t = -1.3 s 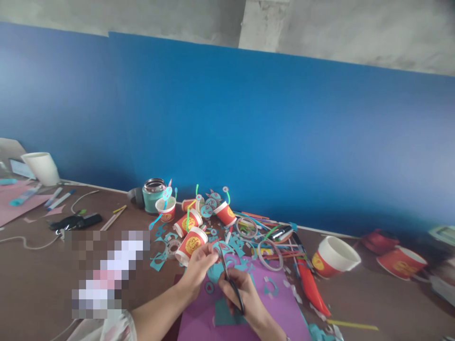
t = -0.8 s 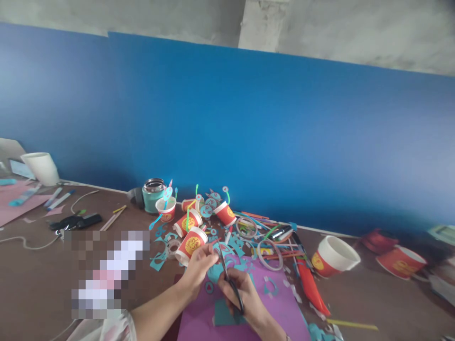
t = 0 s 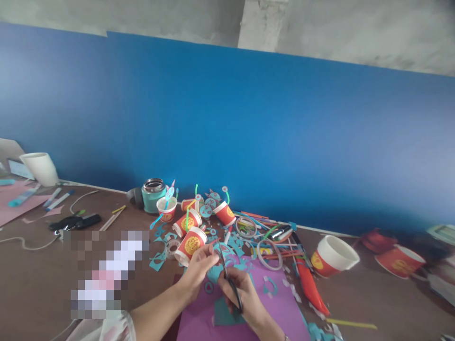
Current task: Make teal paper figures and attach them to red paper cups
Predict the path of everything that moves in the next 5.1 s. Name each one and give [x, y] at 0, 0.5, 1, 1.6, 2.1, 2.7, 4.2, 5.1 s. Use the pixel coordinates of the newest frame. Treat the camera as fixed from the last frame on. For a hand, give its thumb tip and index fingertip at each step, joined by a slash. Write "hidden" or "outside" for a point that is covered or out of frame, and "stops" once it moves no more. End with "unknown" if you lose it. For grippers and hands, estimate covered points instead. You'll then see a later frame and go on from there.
right hand: [215, 280]/[221, 288] [214, 278]/[221, 286] [217, 280]/[221, 287] [217, 278]/[222, 288] [217, 278]/[222, 287] [216, 279]/[222, 288] [219, 276]/[222, 256] [218, 277]/[219, 262]

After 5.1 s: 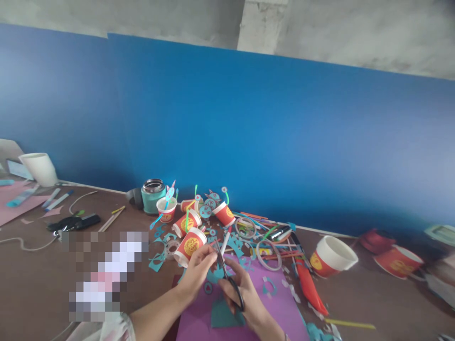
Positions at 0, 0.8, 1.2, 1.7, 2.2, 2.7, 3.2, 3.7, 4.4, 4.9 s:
black-handled scissors: [227, 277] [229, 275] [237, 266] [238, 266] [246, 264] [240, 267] [235, 268] [230, 274] stops
small teal paper cutout: [216, 248] [218, 252] [222, 263] [223, 264] [229, 264] [229, 265] [225, 260] [216, 249] stops
left hand: [218, 254]/[216, 262] [217, 254]/[213, 263] [220, 260]/[214, 268] [224, 262]/[218, 267] [229, 266]/[221, 271] [232, 267]/[224, 273] [225, 256]/[221, 263] [214, 245]/[207, 256] [220, 251]/[215, 263] [223, 254]/[218, 266]
right hand: [217, 277]/[219, 263] [217, 276]/[219, 269] [225, 269]/[231, 277] [228, 268]/[232, 275] [236, 262]/[235, 267] [230, 267]/[233, 273] [223, 271]/[228, 280] [218, 277]/[221, 281] stops

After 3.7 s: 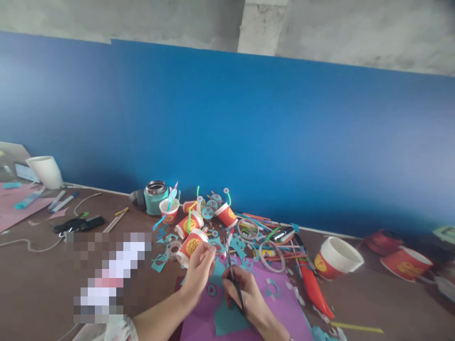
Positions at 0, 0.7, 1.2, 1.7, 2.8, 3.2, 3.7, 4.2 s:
left hand: [216, 247]/[210, 258] [223, 252]/[218, 264] [225, 256]/[220, 268] [224, 256]/[218, 267] [223, 256]/[217, 269] [227, 257]/[224, 270] [224, 257]/[219, 270] [225, 258]/[218, 271]

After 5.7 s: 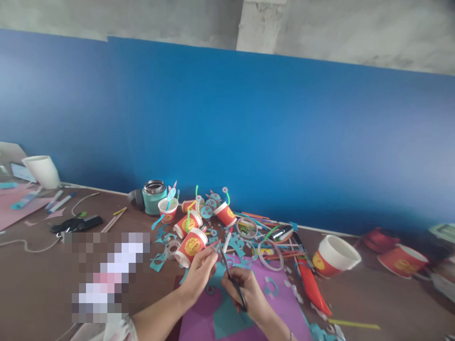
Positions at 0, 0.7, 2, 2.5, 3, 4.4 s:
black-handled scissors: [230, 278] [239, 269] [230, 277] stops
small teal paper cutout: [221, 255] [229, 267] [218, 249] stops
right hand: [220, 279]/[227, 289] [228, 270]/[230, 273] [219, 281]/[223, 290] stops

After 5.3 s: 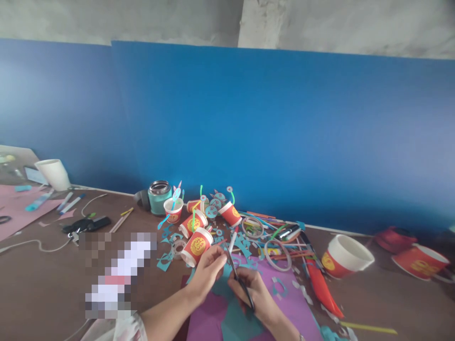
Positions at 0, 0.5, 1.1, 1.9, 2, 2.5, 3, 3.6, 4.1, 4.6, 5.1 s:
black-handled scissors: [237, 278] [237, 278] [236, 276] [239, 280] [239, 280] [239, 281] [242, 275] [254, 283] [257, 299] stops
small teal paper cutout: [225, 251] [225, 251] [224, 249] [223, 250] [224, 250] [223, 250] [224, 252] [226, 267] [216, 280] [214, 276] [213, 273]
teal paper sheet: [236, 315] [236, 315] [236, 315] [236, 315] [236, 315] [236, 315] [236, 315] [236, 315] [236, 315] [236, 315] [232, 330]
left hand: [228, 254]/[224, 262] [228, 254]/[224, 263] [226, 252]/[222, 260] [225, 260]/[220, 266] [225, 260]/[220, 266] [224, 261]/[220, 266] [223, 255]/[221, 262] [224, 264]/[223, 260] [216, 266]/[222, 267] [214, 271]/[224, 266] [220, 278]/[220, 260]
right hand: [225, 281]/[232, 290] [225, 282]/[231, 290] [225, 282]/[233, 290] [228, 287]/[233, 294] [229, 287]/[233, 294] [229, 290]/[233, 294] [230, 275]/[232, 273] [249, 277]/[252, 266] [249, 267]/[247, 265] [219, 288]/[207, 286] [230, 273]/[225, 278]

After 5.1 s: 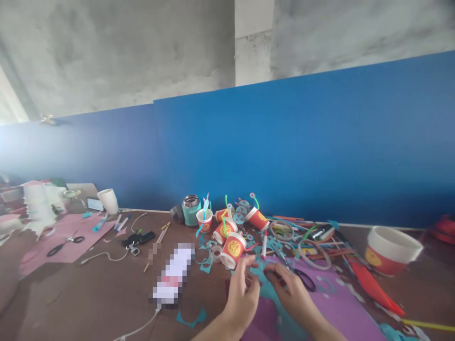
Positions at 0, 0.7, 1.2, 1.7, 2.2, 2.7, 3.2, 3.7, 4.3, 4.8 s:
small teal paper cutout: [252, 271] hidden hidden hidden hidden hidden hidden [250, 273] [268, 273] [263, 273]
teal paper sheet: [282, 311] [280, 311] [282, 311] [284, 315] [294, 312] stops
white tape roll: [314, 254] [314, 254] [314, 254] [314, 254] [314, 254] [314, 254] [314, 254] [312, 253] [286, 253] [280, 255]
left hand: [260, 274]/[257, 260] [237, 256]/[228, 238] [239, 258]/[231, 240] [240, 259]/[231, 241] [235, 259]/[233, 241] [249, 274]/[255, 256] [260, 282]/[255, 250] [256, 281]/[257, 265] [271, 270]/[270, 244] [267, 268]/[271, 266]
right hand: [269, 271]/[265, 278] [269, 281]/[262, 277] [261, 274]/[262, 275] [256, 277]/[261, 279] [270, 263]/[267, 268] [266, 268]/[264, 275] [267, 260]/[264, 270] [314, 264]/[308, 256] [282, 262]/[279, 268] [279, 267]/[271, 268]

